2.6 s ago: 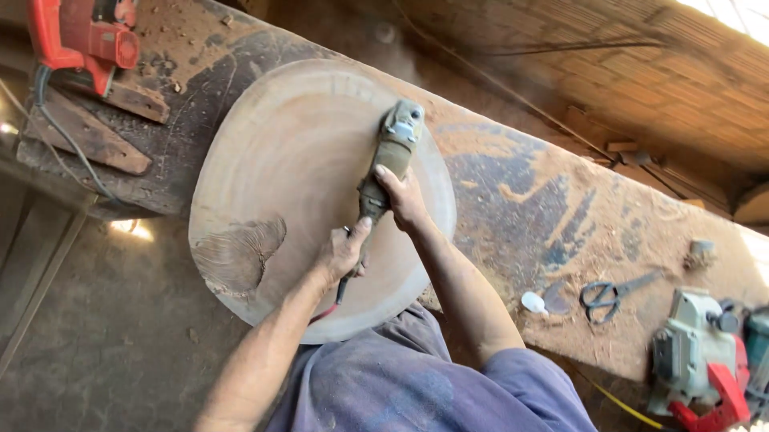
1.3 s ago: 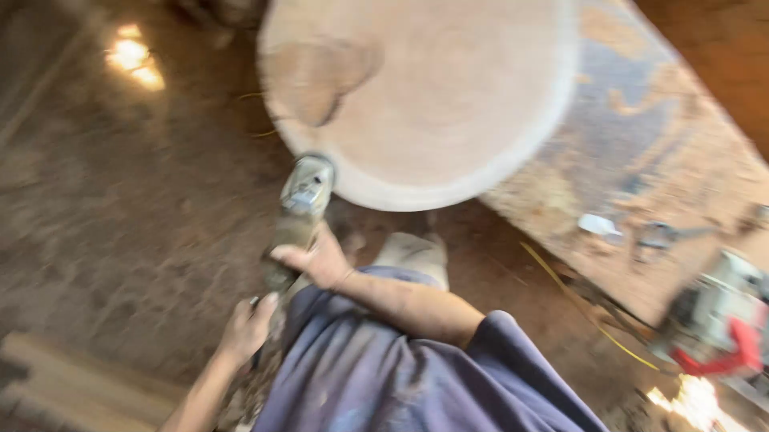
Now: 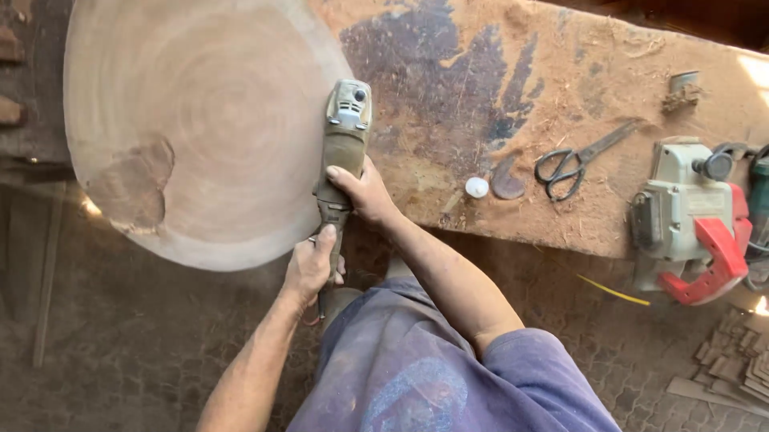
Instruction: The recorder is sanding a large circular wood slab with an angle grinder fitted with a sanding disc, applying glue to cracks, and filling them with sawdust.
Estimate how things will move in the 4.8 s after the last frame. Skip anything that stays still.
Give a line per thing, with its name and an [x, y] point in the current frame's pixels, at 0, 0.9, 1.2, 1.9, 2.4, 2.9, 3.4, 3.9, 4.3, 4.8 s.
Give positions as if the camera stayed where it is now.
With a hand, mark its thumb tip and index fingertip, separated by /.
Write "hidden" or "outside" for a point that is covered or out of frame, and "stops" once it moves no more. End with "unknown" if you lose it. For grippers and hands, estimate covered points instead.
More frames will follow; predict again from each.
angle grinder with sanding disc: [342, 156] [125, 327] [145, 334] [111, 342] [84, 286] [159, 287] [142, 268] [211, 276] [163, 250] [241, 273]
left hand: [329, 224]/[340, 270] [157, 376]/[199, 401] [166, 393]/[195, 420] [129, 402]/[166, 421] [84, 354]/[107, 385] [137, 351]/[136, 382] [113, 333]/[119, 367] [170, 335]/[163, 364] [135, 317]/[142, 356] [212, 337]/[206, 362]
right hand: [321, 171]/[333, 154] [101, 358]/[120, 338] [135, 354]/[147, 336] [96, 374]/[107, 360] [53, 320]/[76, 294] [104, 314]/[130, 290] [91, 294]/[123, 272] [169, 292]/[190, 283] [116, 275]/[150, 254] [199, 300]/[223, 278]

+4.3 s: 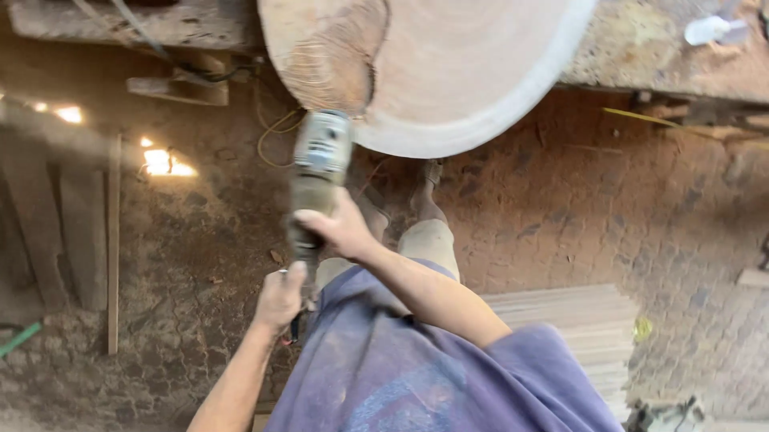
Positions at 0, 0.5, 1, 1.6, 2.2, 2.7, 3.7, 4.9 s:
angle grinder with sanding disc: [315, 186] [392, 196] [415, 193] [286, 262] [279, 279] [153, 314] [126, 338] [87, 334]
large round wood slab: [423, 36] [423, 36] [423, 36] [423, 36] [423, 36] [423, 36] outside outside
left hand: [306, 263]/[320, 302] [375, 271]/[372, 299] [403, 267]/[405, 291] [307, 320]/[334, 334] [266, 320]/[286, 337] [235, 347]/[184, 312] [185, 344]/[119, 334] [128, 333]/[97, 324]
right hand: [291, 215]/[305, 191] [376, 224]/[381, 202] [408, 224]/[400, 208] [283, 305]/[281, 286] [257, 315]/[263, 282] [167, 411]/[165, 335] [399, 81]/[402, 83] unknown

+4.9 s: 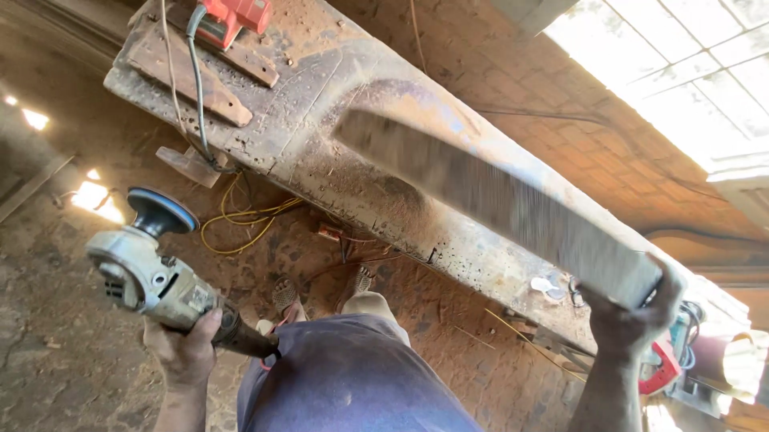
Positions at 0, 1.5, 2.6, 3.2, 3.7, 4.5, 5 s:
angle grinder with sanding disc: [174, 294] [109, 370] outside [45, 355] [375, 271] [533, 283] [542, 277]
large round wood slab: [499, 202] [342, 202] [363, 183] stops
small white glue bottle: [542, 286] [542, 286] [542, 286] [542, 286] [542, 286] [542, 286] [549, 316]
left hand: [209, 319]/[184, 293] [135, 399]/[105, 350] [35, 361]/[13, 320] [76, 379]/[65, 333] [378, 302]/[399, 274] [442, 347]/[422, 341] [493, 320]/[481, 308]
right hand: [586, 263]/[647, 245] [378, 311]/[371, 312] [272, 360]/[284, 351] [255, 395]/[260, 378] [352, 386]/[358, 388] [499, 327]/[500, 341] [537, 310]/[555, 308]

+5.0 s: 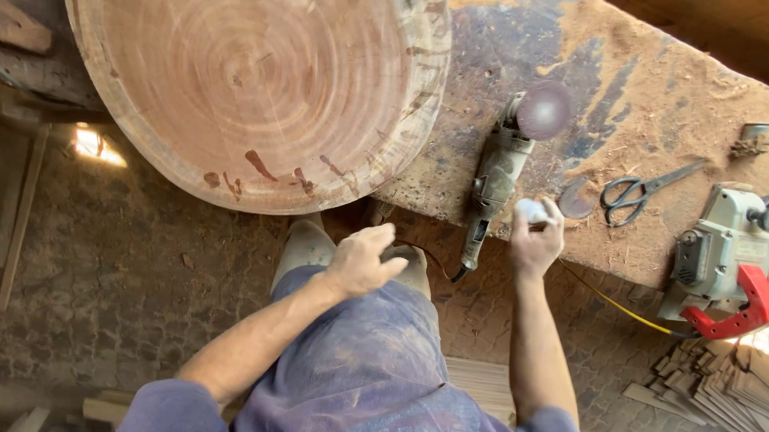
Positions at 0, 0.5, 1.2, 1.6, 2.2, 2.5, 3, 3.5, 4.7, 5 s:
angle grinder with sanding disc: [501, 168] [501, 168] [510, 145] [509, 145] [509, 144] [512, 140] [542, 155] [540, 133] [519, 182] [519, 182]
small white glue bottle: [531, 212] [398, 241] [353, 197] [328, 179] [339, 172] [335, 167] [324, 166] [352, 149] [346, 213] [361, 203]
black-handled scissors: [645, 190] [645, 190] [645, 190] [645, 190] [645, 190] [645, 190] [645, 190] [645, 190] [645, 190] [621, 165]
left hand: [403, 259]/[392, 244] [382, 233]/[373, 236] [344, 181]/[334, 191] [318, 164]/[310, 175] [330, 154]/[319, 166] [331, 149]/[323, 161] [334, 140]/[322, 150] [382, 150]/[386, 124] [368, 193]/[358, 175] [363, 186]/[357, 185]
right hand: [512, 208]/[541, 198] [385, 233]/[398, 208] [486, 141]/[520, 143] [488, 139]/[522, 142] [487, 138]/[523, 139] [488, 137]/[525, 138] [515, 157]/[550, 151] [516, 144]/[548, 127] [632, 105]/[633, 125] [623, 171]/[609, 190]

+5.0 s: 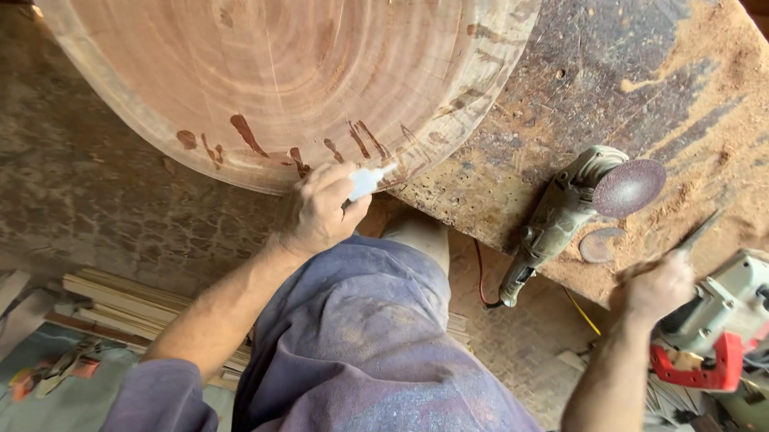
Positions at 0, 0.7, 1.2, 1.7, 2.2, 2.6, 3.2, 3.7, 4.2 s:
small white glue bottle: [365, 181] [355, 188] [376, 184] [369, 169] [364, 160] [246, 157] [277, 121] [371, 141] [344, 108]
black-handled scissors: [682, 248] [664, 277] stops
handful of sawdust: hidden hidden hidden hidden hidden [369, 114] [357, 126] [344, 101] [352, 92]
left hand: [363, 191]/[355, 189] [355, 196]/[341, 203] [375, 191]/[361, 203] [365, 171]/[352, 186] [366, 165]/[351, 178] [260, 167]/[247, 160] [288, 133]/[273, 133] [371, 151]/[354, 160] [346, 118]/[334, 129]
right hand: [681, 255]/[654, 272] [463, 250]/[453, 270] [462, 238]/[452, 261] [465, 234]/[455, 258] [453, 227]/[448, 248] [312, 176]/[354, 126] [282, 163]/[291, 110] [319, 198]/[326, 160] [333, 151]/[363, 102]

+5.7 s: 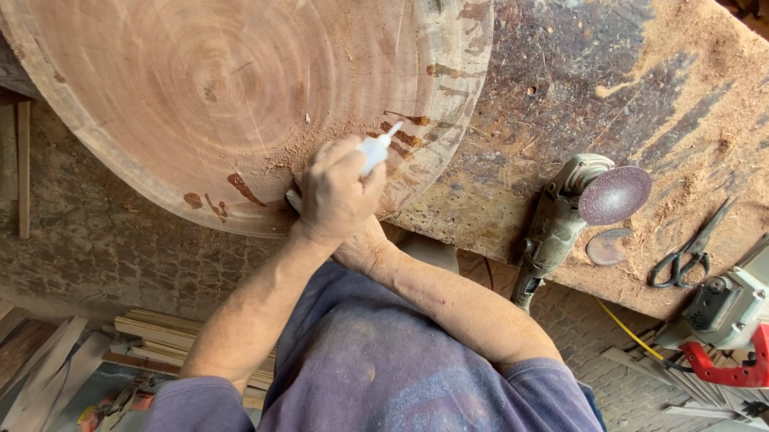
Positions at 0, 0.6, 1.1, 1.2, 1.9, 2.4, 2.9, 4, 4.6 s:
small white glue bottle: [374, 152] [401, 135] [426, 133] [436, 136] [401, 153] [413, 182] [413, 181] [340, 127] [370, 138]
left hand: [376, 159]/[367, 173] [403, 144]/[394, 158] [430, 138]/[422, 154] [434, 143]/[427, 155] [407, 156]/[403, 167] [417, 188]/[404, 198] [415, 186]/[404, 198] [349, 133]/[343, 145] [371, 144]/[367, 154]
right hand: [376, 230]/[378, 201] [341, 246]/[343, 214] [458, 193]/[481, 166] [457, 190]/[480, 162] [455, 189]/[476, 162] [456, 189]/[478, 160] [457, 188]/[478, 159] [454, 193]/[474, 163] [460, 200]/[479, 170]

